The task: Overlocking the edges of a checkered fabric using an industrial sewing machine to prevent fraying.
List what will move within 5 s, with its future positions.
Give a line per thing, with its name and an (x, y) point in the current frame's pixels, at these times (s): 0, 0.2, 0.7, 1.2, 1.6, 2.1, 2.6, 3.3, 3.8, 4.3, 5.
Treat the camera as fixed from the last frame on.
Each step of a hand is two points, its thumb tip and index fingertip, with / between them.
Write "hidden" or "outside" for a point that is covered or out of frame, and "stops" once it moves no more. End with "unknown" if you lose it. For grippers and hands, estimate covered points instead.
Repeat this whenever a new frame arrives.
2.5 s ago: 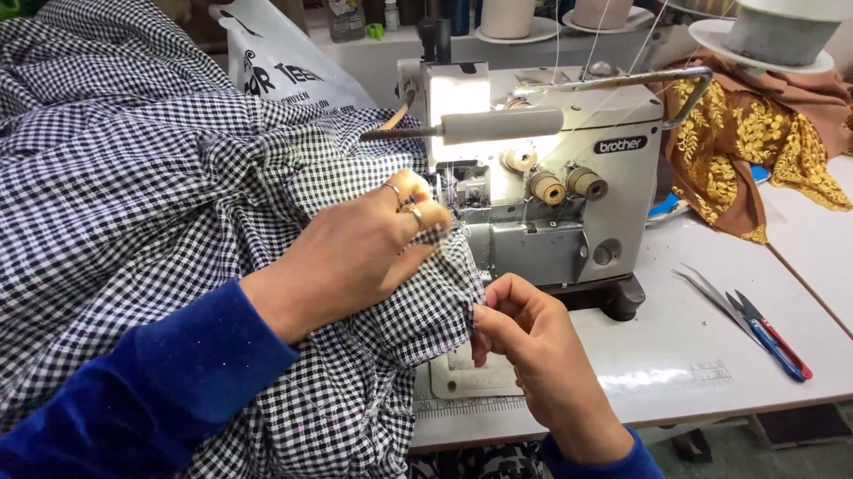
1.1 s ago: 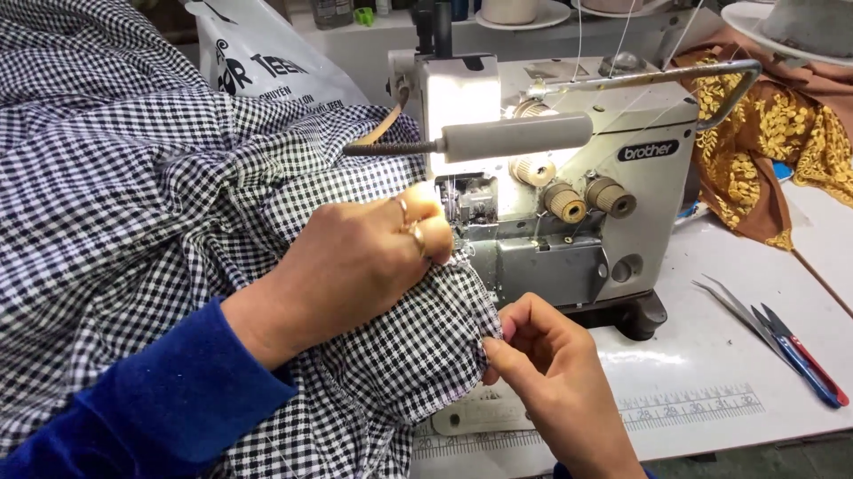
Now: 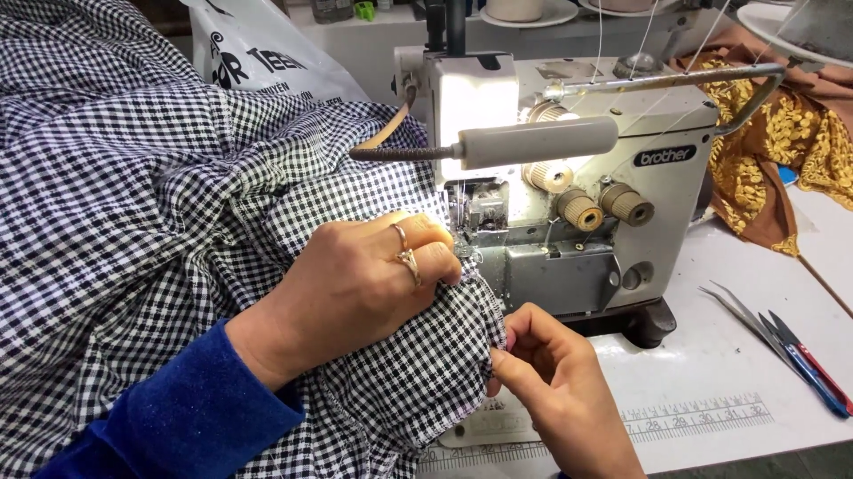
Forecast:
left hand: (447, 264)/(448, 275) (447, 274)/(451, 281) (466, 298)/(410, 262) (422, 277)/(440, 275) (468, 291)/(439, 255) (443, 289)/(457, 253) (448, 283)/(452, 263) (456, 303)/(414, 307) (462, 313)/(417, 310) (479, 290)/(470, 241) (426, 273)/(429, 292)
right hand: (487, 351)/(501, 360) (486, 351)/(501, 360) (489, 350)/(500, 358) (491, 334)/(495, 341) (479, 307)/(497, 328) (487, 321)/(503, 303) (481, 332)/(472, 292) (490, 330)/(482, 290) (493, 331)/(485, 291) (483, 326)/(482, 292) (481, 332)/(474, 293)

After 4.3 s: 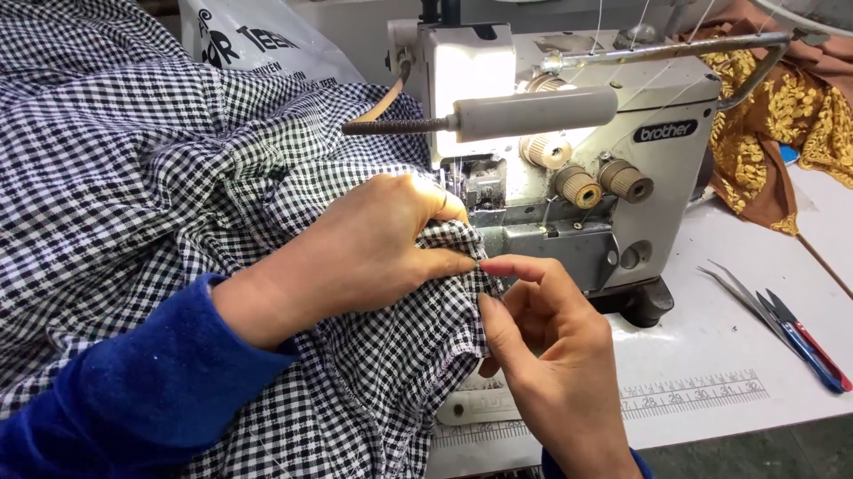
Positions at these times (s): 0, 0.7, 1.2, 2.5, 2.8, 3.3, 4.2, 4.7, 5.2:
black-and-white checkered fabric: (224, 229) (220, 217) (219, 216) (209, 225) (214, 225) (322, 221) (180, 226) (166, 235) (148, 241)
red and blue thread snips: (804, 341) (804, 341) (804, 341) (804, 341) (804, 341) (803, 331) (741, 286) (602, 337) (505, 299)
left hand: (476, 268)/(467, 219) (422, 250)/(425, 269) (434, 283)/(454, 246) (423, 261)/(446, 256) (478, 327)/(449, 263) (429, 310)/(437, 254) (395, 282)/(429, 249) (389, 246)/(417, 224) (361, 210)/(354, 248)
right hand: (480, 304)/(479, 270) (478, 309)/(470, 270) (479, 304)/(456, 293) (465, 316)/(439, 305) (454, 337)/(428, 303) (814, 327)/(802, 324) (731, 301)/(690, 291) (565, 328)/(549, 259) (489, 298)/(492, 238)

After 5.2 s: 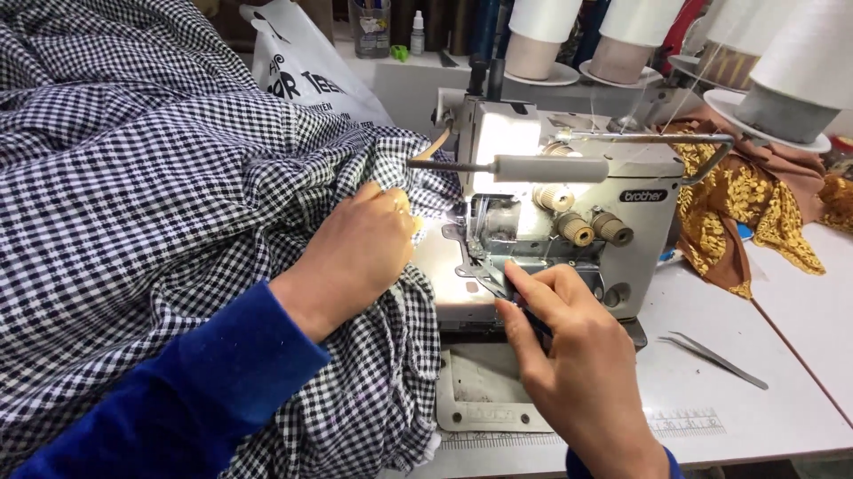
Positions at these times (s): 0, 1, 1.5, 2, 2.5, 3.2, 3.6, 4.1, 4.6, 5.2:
black-and-white checkered fabric: (227, 233) (211, 231) (207, 228) (214, 248) (199, 272) (210, 267) (217, 267) (226, 267) (231, 262) (232, 262)
red and blue thread snips: (520, 303) (647, 303) (696, 302) (709, 347) (719, 342) (742, 372) stops
left hand: (399, 230)/(389, 260) (392, 273)/(405, 252) (405, 286)/(399, 212) (450, 341)/(453, 288) (401, 377)/(402, 378) (418, 406)/(430, 398) (427, 428)/(439, 425) (457, 332)/(477, 294) (452, 359)/(447, 354) (447, 345)/(434, 333)
right hand: (502, 308)/(506, 262) (464, 248)/(485, 249) (681, 294)/(698, 286) (693, 343)/(707, 334) (704, 333)/(716, 327) (511, 355)/(488, 364) (449, 373)/(447, 396) (458, 377)/(458, 400) (446, 387)/(463, 401) (454, 390)/(468, 399)

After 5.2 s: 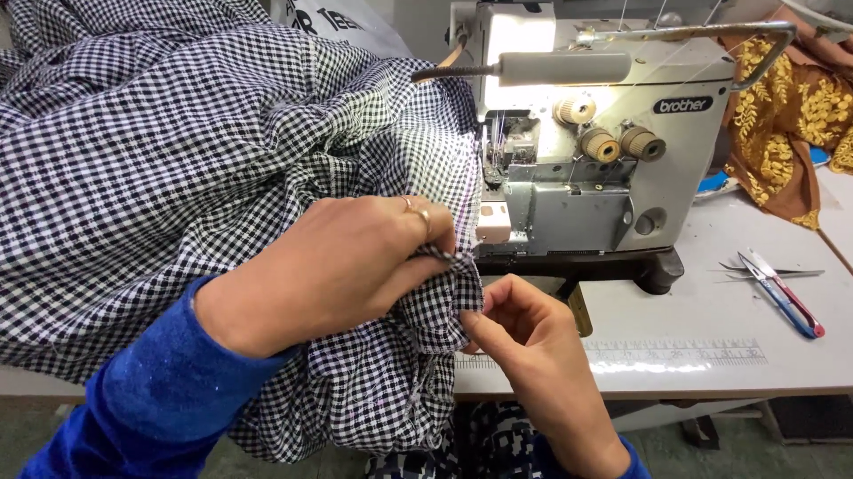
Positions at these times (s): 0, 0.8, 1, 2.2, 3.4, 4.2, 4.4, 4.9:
black-and-white checkered fabric: (243, 194) (246, 197) (247, 196) (253, 197) (250, 182) (266, 180) stops
left hand: (448, 267)/(438, 258) (471, 276)/(466, 272) (473, 274)/(448, 283) (460, 294)/(461, 233) (444, 263)/(445, 254) (411, 266)/(403, 258) stops
right hand: (462, 315)/(475, 323) (468, 315)/(459, 310) (464, 313)/(468, 312) (493, 293)/(489, 348) (480, 294)/(489, 294) (486, 283)/(488, 288) (483, 281)/(495, 292) (467, 286)/(498, 268)

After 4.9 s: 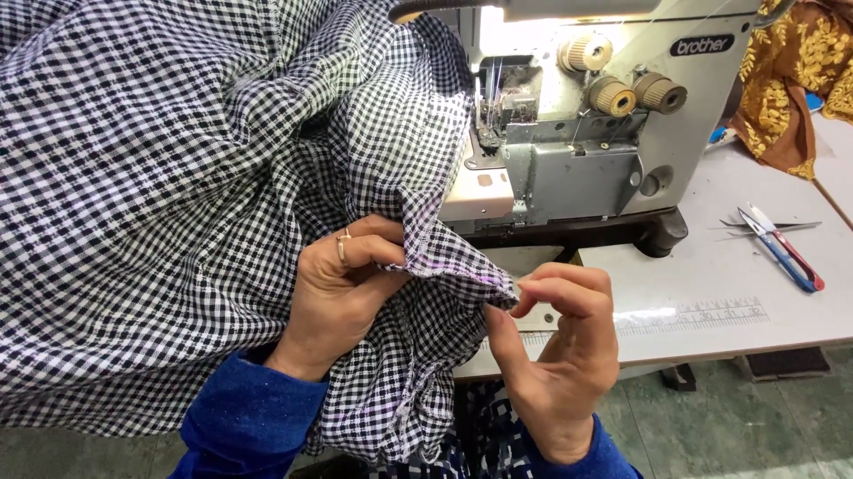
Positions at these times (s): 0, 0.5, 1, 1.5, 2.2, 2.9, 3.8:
black-and-white checkered fabric: (240, 190) (240, 191) (226, 193) (229, 194) (229, 196) (219, 198) (217, 210)
left hand: (418, 271)/(411, 267) (416, 272)/(409, 270) (412, 273)/(407, 270) (412, 273)/(407, 270) (413, 273)/(406, 271) (417, 274)/(415, 269) (437, 274)/(442, 270)
right hand: (490, 304)/(527, 286) (497, 301)/(508, 312) (503, 307)/(529, 303) (494, 302)/(498, 306) (495, 299)/(502, 302) (490, 294)/(498, 267) (532, 306)/(524, 274)

